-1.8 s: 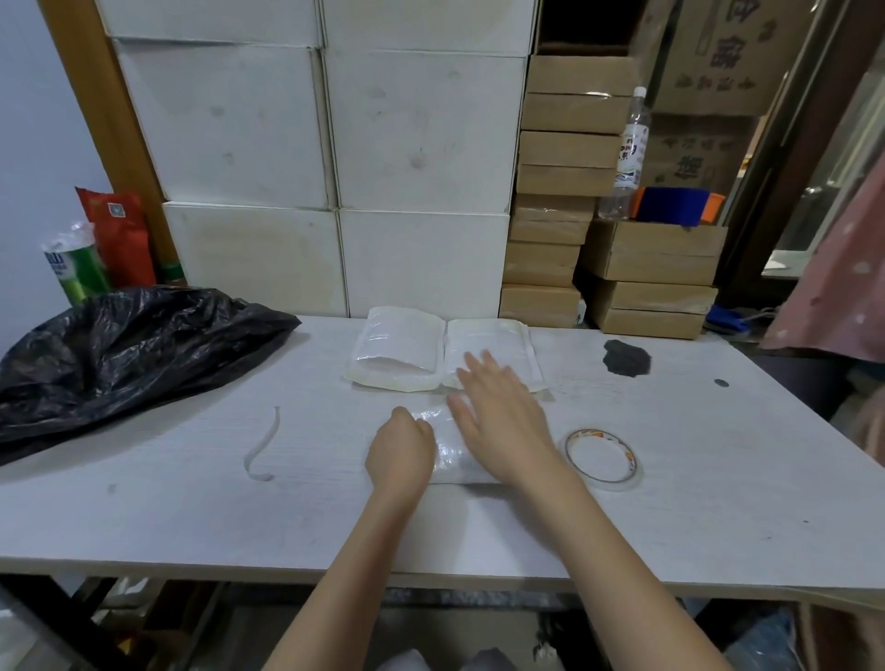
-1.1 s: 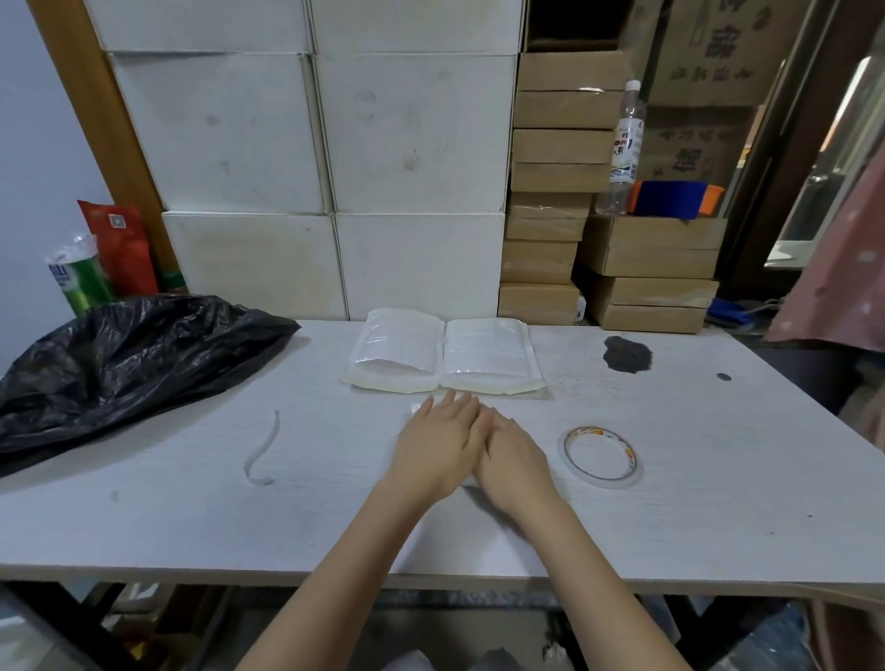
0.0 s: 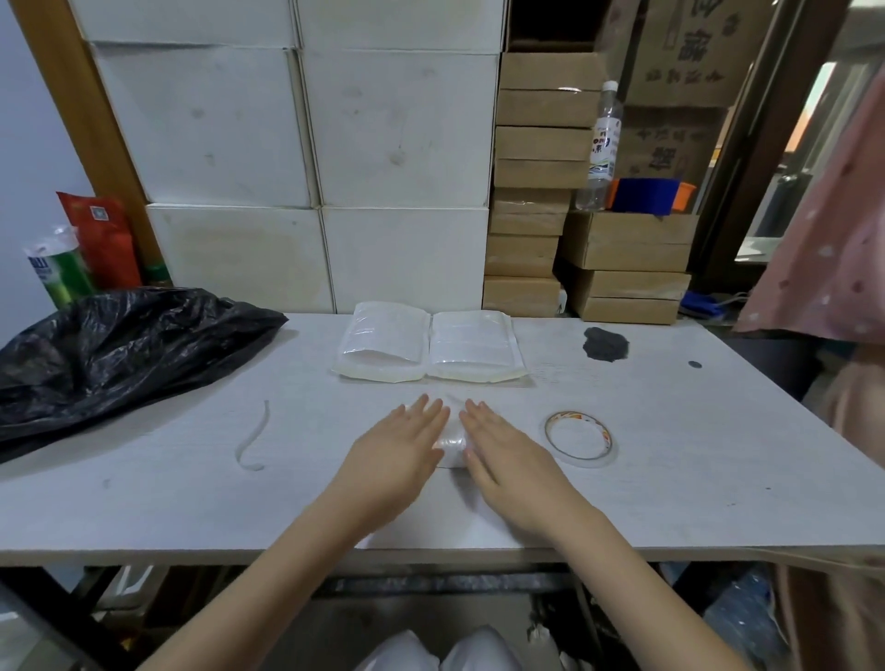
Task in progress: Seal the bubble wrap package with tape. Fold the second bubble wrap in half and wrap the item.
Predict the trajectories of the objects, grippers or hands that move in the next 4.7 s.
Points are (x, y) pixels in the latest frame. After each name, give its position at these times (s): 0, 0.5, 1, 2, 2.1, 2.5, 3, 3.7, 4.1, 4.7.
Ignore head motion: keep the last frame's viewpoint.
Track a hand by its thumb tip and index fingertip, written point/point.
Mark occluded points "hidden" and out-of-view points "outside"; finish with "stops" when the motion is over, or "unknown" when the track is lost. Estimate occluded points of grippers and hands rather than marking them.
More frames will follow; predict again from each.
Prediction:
white bubble mailer: (448, 436) (491, 420) (581, 402) (563, 326) stops
white bubble mailer: (474, 346) (474, 346) (474, 346) (474, 346) (474, 346) (491, 358) (478, 349) (477, 419) (455, 453) (459, 465)
left hand: (438, 445)/(442, 417) (470, 426)/(492, 386) (561, 398)/(585, 367) (556, 331)/(563, 307) (557, 330)/(563, 304) (504, 312)/(502, 316) (476, 361)/(470, 339) (466, 437)/(472, 412) (442, 487)/(444, 446) (453, 472)/(448, 473)
right hand: (465, 444)/(460, 399) (522, 438)/(502, 389) (606, 421)/(598, 367) (576, 335)/(575, 307) (577, 333)/(575, 308) (537, 323)/(528, 293) (499, 362)/(497, 342) (489, 442)/(495, 431) (464, 485)/(468, 464) (490, 455)/(473, 450)

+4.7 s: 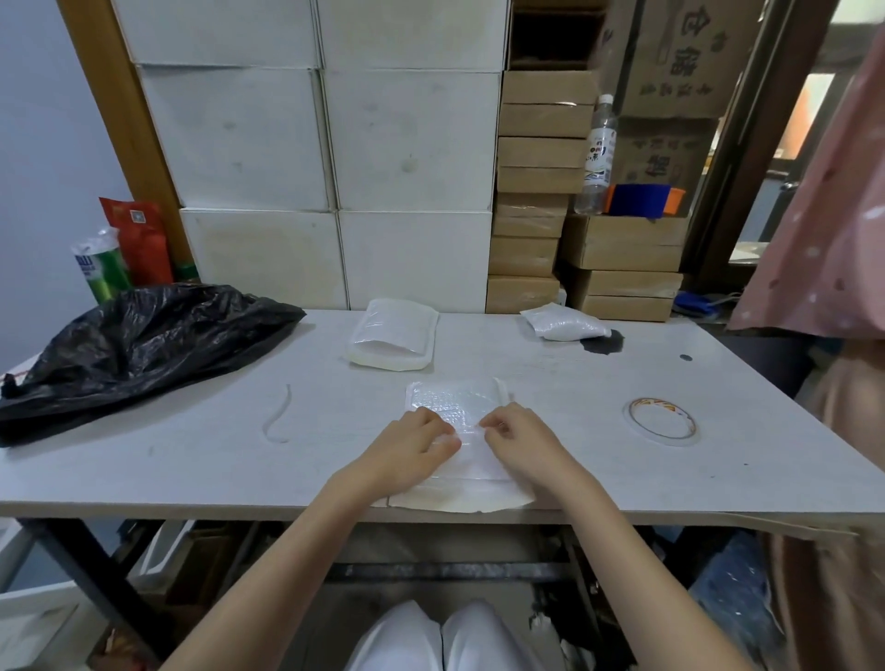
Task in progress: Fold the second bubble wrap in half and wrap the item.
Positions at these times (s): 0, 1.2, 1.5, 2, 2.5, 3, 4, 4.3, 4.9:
white bubble mailer: (463, 443) (462, 414) (465, 390) (460, 412) (452, 409) (447, 413) (460, 412) stops
left hand: (457, 442)/(453, 447) (398, 463)/(424, 436) (419, 389)/(404, 420) (411, 394)/(400, 399) (415, 409)/(434, 382) (401, 385)/(411, 373) (459, 416)/(444, 392) (437, 393)/(405, 391) (436, 399)/(421, 403)
right hand: (491, 430)/(476, 427) (505, 425)/(494, 432) (506, 395)/(522, 420) (503, 392)/(513, 400) (460, 385)/(465, 358) (452, 407)/(458, 379) (468, 415)/(466, 388) (488, 395)/(503, 394) (486, 397)/(496, 383)

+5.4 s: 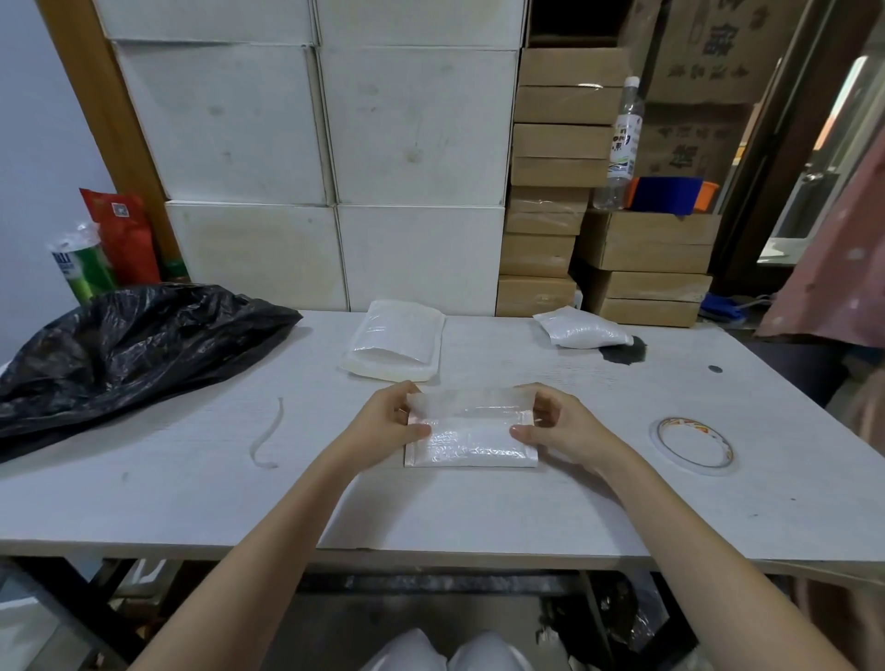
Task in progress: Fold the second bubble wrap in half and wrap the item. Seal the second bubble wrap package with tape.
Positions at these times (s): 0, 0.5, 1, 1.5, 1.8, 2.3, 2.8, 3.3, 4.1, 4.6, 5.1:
white bubble mailer: (472, 427) (471, 441) (469, 447) (483, 439) (480, 442) (491, 446) (519, 451) (523, 453) (456, 451) stops
thin tape roll: (694, 444) (694, 444) (694, 444) (694, 444) (694, 444) (694, 444) (697, 446) (639, 396) (492, 388) (492, 393) (492, 409)
left hand: (426, 433)/(420, 419) (405, 414)/(425, 435) (441, 443)/(448, 428) (464, 453)/(457, 448) (471, 451)/(462, 414) (465, 426)/(466, 422) (466, 428)/(471, 412) (461, 435)/(482, 424) (464, 409)/(462, 394) (457, 412)/(455, 403) (449, 416)/(451, 419)
right hand: (509, 434)/(504, 404) (526, 442)/(499, 438) (489, 406)/(478, 382) (479, 450)/(474, 410) (481, 454)/(472, 414) (511, 438)/(498, 421) (664, 439)/(676, 430) (629, 402)/(622, 398) (476, 405)/(467, 403) (471, 409)/(465, 406) (473, 418)/(468, 414)

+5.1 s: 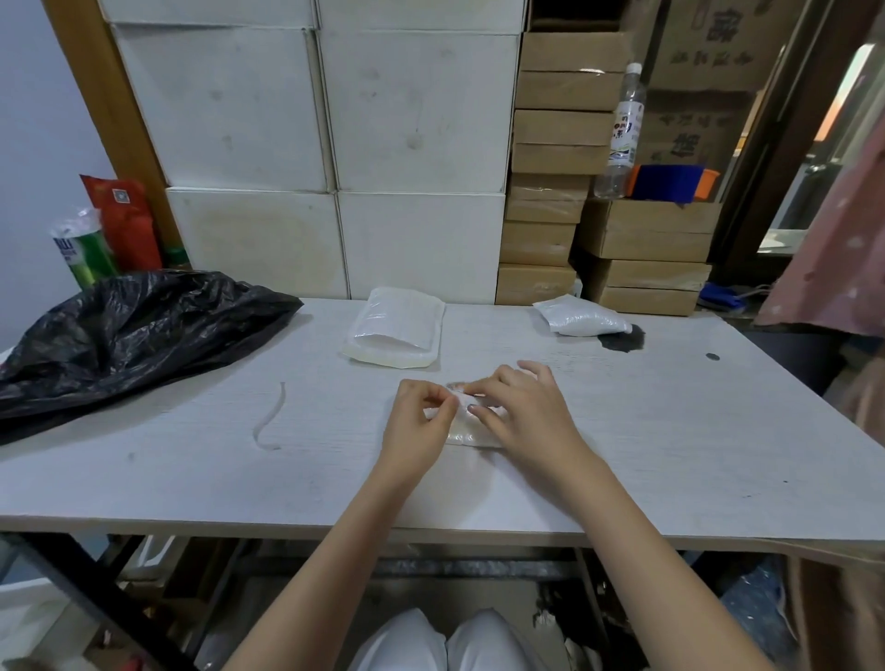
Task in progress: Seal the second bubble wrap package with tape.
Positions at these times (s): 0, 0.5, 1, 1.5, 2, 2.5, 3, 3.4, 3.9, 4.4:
white bubble mailer: (467, 423) (467, 423) (467, 423) (467, 423) (467, 423) (467, 423) (434, 417) (440, 420) (457, 419) (467, 417)
thin tape roll: (491, 392) (502, 389) (513, 387) (508, 414) (497, 427) (500, 434) (498, 442) (497, 445) (494, 442) (549, 425)
left hand: (449, 399)/(451, 402) (445, 406)/(445, 421) (438, 390)/(447, 398) (440, 396)/(429, 405) (417, 401)/(404, 416) (421, 412)/(408, 428) (417, 417)/(398, 414) (416, 388)/(416, 385) (438, 411)/(439, 415) (435, 409)/(439, 415)
right hand: (472, 400)/(468, 398) (471, 401)/(483, 398) (470, 375)/(472, 379) (454, 405)/(485, 402) (442, 404)/(467, 418) (450, 421)/(469, 421) (453, 431)/(466, 426) (451, 428)/(467, 426) (471, 404)/(488, 411) (496, 402)/(521, 390)

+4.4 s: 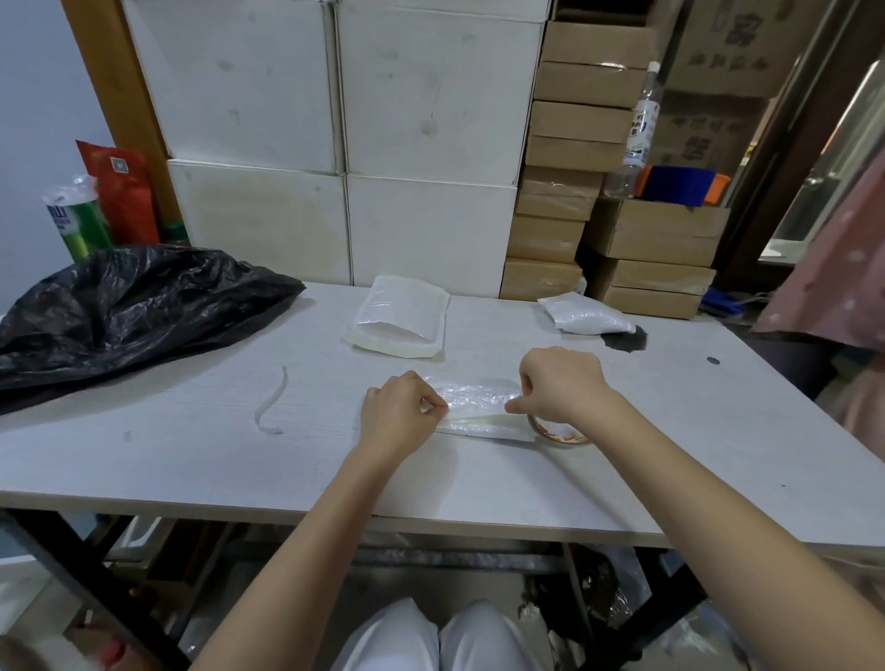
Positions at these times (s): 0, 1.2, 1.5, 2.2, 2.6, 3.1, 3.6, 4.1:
thin tape roll: (561, 421) (590, 418) (590, 437) (584, 454) (582, 463) (627, 426) (608, 417) hidden
left hand: (440, 400)/(444, 406) (503, 425)/(518, 405) (506, 438)/(522, 412) (521, 450)/(514, 431) (536, 447)/(532, 409) (523, 403)/(541, 376) (513, 401)/(497, 384) (510, 409)/(501, 391)
right hand: (504, 396)/(529, 385) (538, 399)/(547, 401) (543, 411)/(545, 413) (541, 424)/(542, 436) (541, 422)/(542, 431) (587, 362)/(581, 343) (579, 398)/(583, 400) (580, 412)/(582, 406)

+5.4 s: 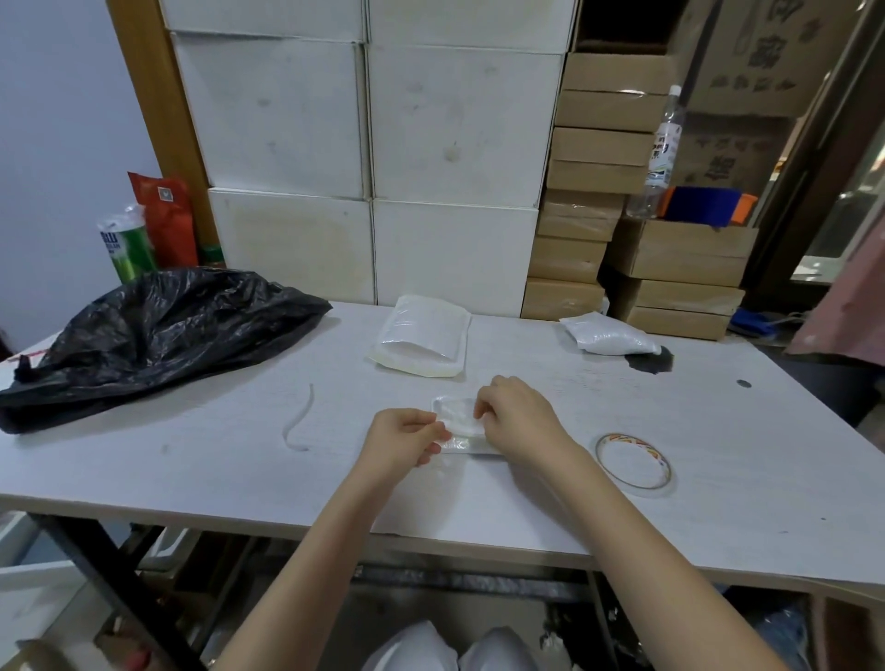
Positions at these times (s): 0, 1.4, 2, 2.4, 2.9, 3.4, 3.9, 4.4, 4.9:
white bubble mailer: (465, 426) (481, 429) stops
left hand: (440, 425)/(442, 422) (437, 419)/(444, 426) (439, 423)/(445, 425) (436, 422)/(439, 426) (433, 415)/(439, 420) (438, 419)/(442, 426) (449, 413)/(430, 446) (433, 425)/(444, 438) (422, 421)/(436, 434)
right hand: (496, 406)/(476, 408) (448, 419)/(444, 425) (455, 415)/(458, 431) (455, 420)/(462, 440) (442, 418)/(447, 432) (447, 418)/(447, 430) (446, 431)/(443, 431) (434, 425)/(443, 429) (454, 416)/(461, 428)

